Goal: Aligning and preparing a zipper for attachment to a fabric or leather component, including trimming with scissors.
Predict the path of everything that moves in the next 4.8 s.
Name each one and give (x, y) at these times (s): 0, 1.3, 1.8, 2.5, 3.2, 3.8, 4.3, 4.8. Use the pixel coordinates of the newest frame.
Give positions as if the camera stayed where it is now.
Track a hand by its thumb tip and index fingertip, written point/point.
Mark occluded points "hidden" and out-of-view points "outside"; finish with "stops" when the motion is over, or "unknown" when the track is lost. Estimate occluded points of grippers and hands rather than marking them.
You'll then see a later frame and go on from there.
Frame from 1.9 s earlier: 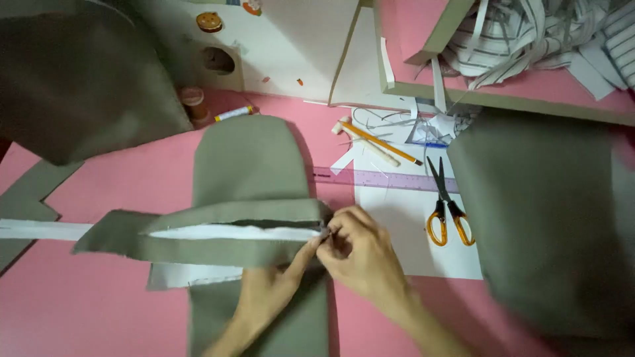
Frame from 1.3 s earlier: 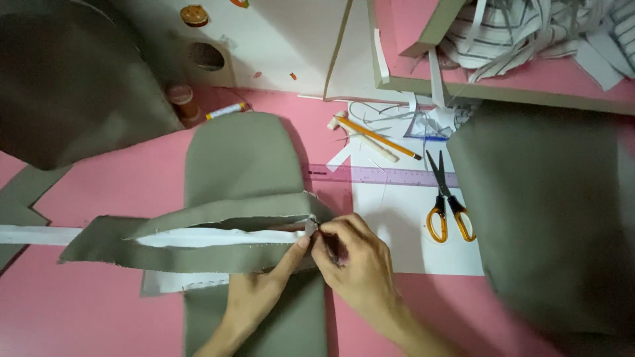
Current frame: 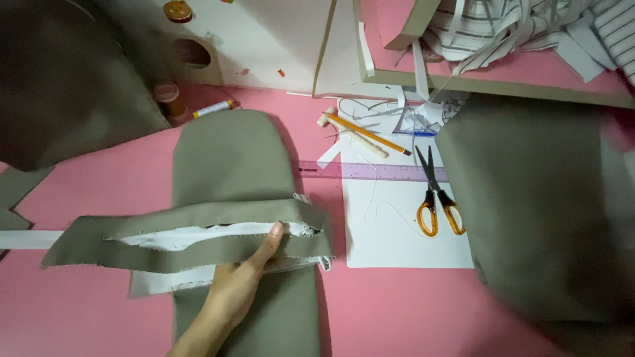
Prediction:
olive green bag piece with slit strip: (233, 213) (232, 214) (233, 220) (234, 222) (234, 222) (235, 236) (232, 223) (235, 224)
white zipper with striped bow: (174, 239) (172, 240) (174, 240) (177, 242) (176, 240) (187, 252) (202, 265) (171, 246)
left hand: (277, 227)/(283, 234) (292, 232)/(285, 228) (290, 235)/(290, 245) (310, 254)/(298, 243) (272, 259)/(298, 242) (294, 273)/(295, 261) unknown

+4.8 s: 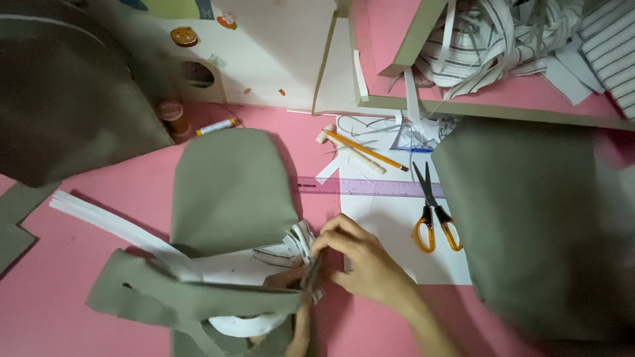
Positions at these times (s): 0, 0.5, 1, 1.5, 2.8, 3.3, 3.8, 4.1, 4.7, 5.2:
olive green bag piece with slit strip: (236, 238) (235, 243) (238, 234) (235, 224) (238, 206) (234, 186) (238, 192) (236, 193) (233, 203) (233, 201)
white zipper with striped bow: (174, 260) (168, 269) (181, 260) (193, 256) (213, 229) (218, 218) (216, 223) (218, 226) (256, 219) (247, 217)
left hand: (302, 283)/(299, 268) (292, 239)/(285, 241) (308, 263)/(305, 256) (298, 271)/(290, 245) (335, 225)/(305, 233) (307, 216)/(311, 209) (322, 233)/(319, 246) (322, 235)/(313, 242) (331, 242)/(330, 243) (332, 239)/(331, 237)
right hand: (339, 269)/(314, 255) (314, 302)/(315, 252) (311, 280)/(307, 248) (326, 266)/(318, 250) (337, 232)/(350, 207) (353, 218)/(353, 205) (375, 213)/(382, 204) (373, 209)/(387, 191) (377, 204)/(401, 190) (386, 194)/(396, 177)

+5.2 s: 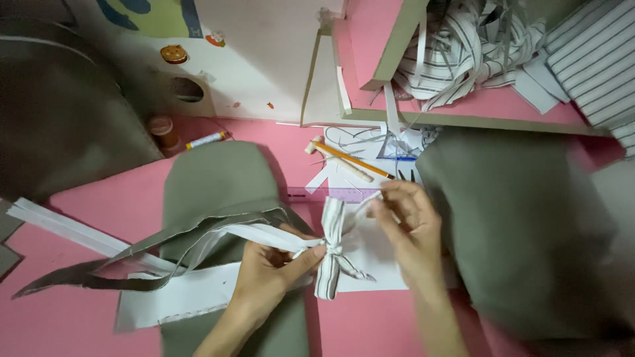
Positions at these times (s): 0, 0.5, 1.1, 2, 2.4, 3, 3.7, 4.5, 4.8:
olive green bag piece with slit strip: (223, 216) (219, 222) (219, 222) (219, 222) (219, 222) (219, 222) (219, 222) (208, 244) (213, 269)
white zipper with striped bow: (238, 231) (222, 283) (204, 277) (205, 277) (205, 252) (191, 264) outside (111, 326) (110, 334)
orange-handled scissors: (408, 177) (418, 211) (414, 212) (375, 310) (415, 241) (410, 238) (406, 235) stops
left hand: (322, 251)/(321, 248) (324, 249)/(300, 229) (310, 239)/(316, 225) (317, 244)/(317, 226) (289, 225)/(308, 222) (313, 254)/(334, 240) (161, 278)/(189, 254) (259, 262)/(270, 255) (286, 278)/(283, 267)
right hand: (373, 205)/(382, 188) (419, 239)/(432, 241) (423, 238)/(435, 254) (389, 279)/(382, 285) (409, 265)/(427, 287) (351, 266)/(361, 220) (285, 287)/(286, 246) (281, 250)/(281, 227) (276, 284)/(266, 255)

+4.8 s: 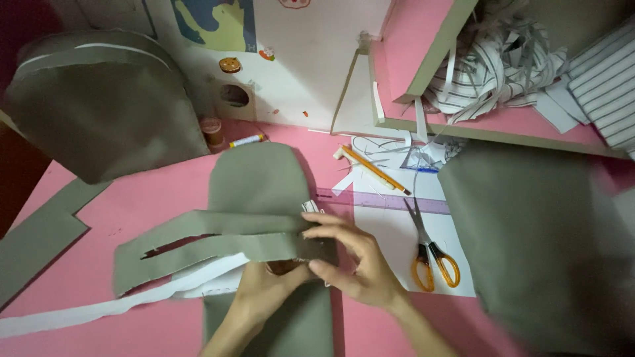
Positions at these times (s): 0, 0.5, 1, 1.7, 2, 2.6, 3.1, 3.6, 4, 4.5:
olive green bag piece with slit strip: (260, 243) (266, 238) (274, 227) (273, 225) (274, 226) (272, 238) (272, 239) (272, 239) (266, 240) (270, 237)
white zipper with striped bow: (174, 288) (192, 278) (191, 279) (188, 282) (188, 283) (187, 289) (188, 287) (194, 285) (185, 290) (189, 287)
left hand: (317, 261)/(315, 252) (294, 246)/(298, 243) (298, 249)/(295, 240) (311, 259)/(303, 240) (307, 259)/(301, 241) (301, 262)/(297, 246) (296, 255)/(298, 243) (299, 249)/(305, 241) (299, 260)/(301, 248) (298, 273)/(296, 253)
right hand: (314, 259)/(305, 235) (330, 235)/(328, 216) (311, 261)/(314, 238) (319, 248)/(322, 232) (328, 238)/(323, 226) (332, 231)/(332, 228) (341, 259)/(321, 214) (334, 248)/(321, 221) (322, 266)/(316, 228) (322, 259)/(317, 224)

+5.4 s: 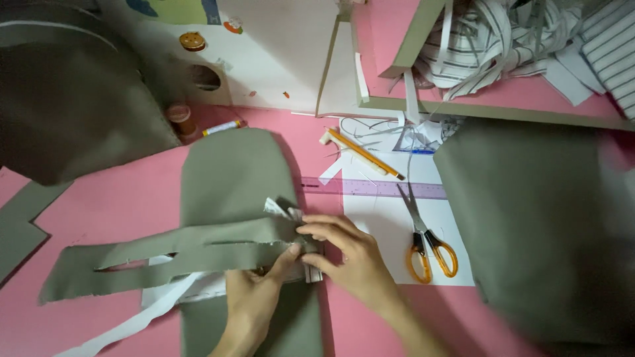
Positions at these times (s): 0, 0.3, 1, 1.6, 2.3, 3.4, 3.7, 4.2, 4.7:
olive green bag piece with slit strip: (240, 253) (239, 242) (240, 241) (240, 243) (229, 262) (227, 242) (218, 245) (224, 244) (228, 220)
white zipper with striped bow: (174, 292) (178, 292) (179, 291) (177, 297) (152, 326) (307, 280) (443, 192) (474, 260) (464, 262)
left hand: (296, 246)/(288, 234) (310, 248)/(294, 224) (296, 245)/(287, 228) (298, 245)/(288, 231) (292, 317)/(303, 287) (259, 317)/(200, 207) (342, 278)/(355, 206) (341, 286)/(361, 232) (302, 294)/(337, 249)
right hand: (302, 256)/(298, 230) (316, 252)/(298, 233) (311, 243)/(305, 217) (308, 244)/(299, 223) (310, 279)/(288, 231) (349, 245)/(338, 227) (368, 230)/(352, 210) (383, 242)/(383, 197) (604, 249)/(602, 217)

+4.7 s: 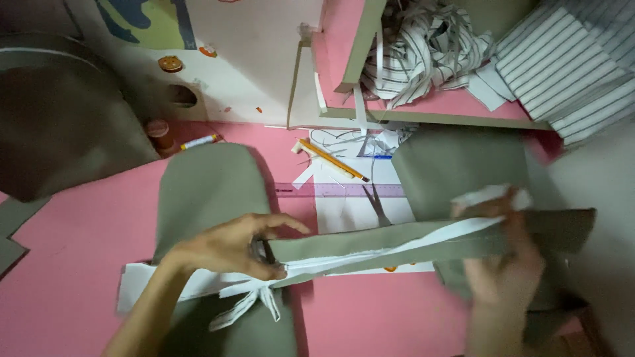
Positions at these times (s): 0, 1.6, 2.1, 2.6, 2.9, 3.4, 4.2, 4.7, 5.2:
olive green bag piece with slit strip: (210, 218) (216, 212) (203, 227) (208, 270) (200, 269) (167, 286) (159, 266) (145, 255) (142, 259)
white zipper with striped bow: (417, 243) (426, 258) (424, 259) (424, 259) (417, 260) (423, 260) (415, 262) (404, 266) (410, 281)
left hand: (279, 277)/(308, 238) (293, 261)/(307, 262) (301, 246)/(296, 225) (124, 279)/(113, 290) (139, 272)/(120, 282) (99, 282)/(85, 274) (86, 229)/(71, 224) (227, 303)/(205, 255) (231, 345)/(211, 284)

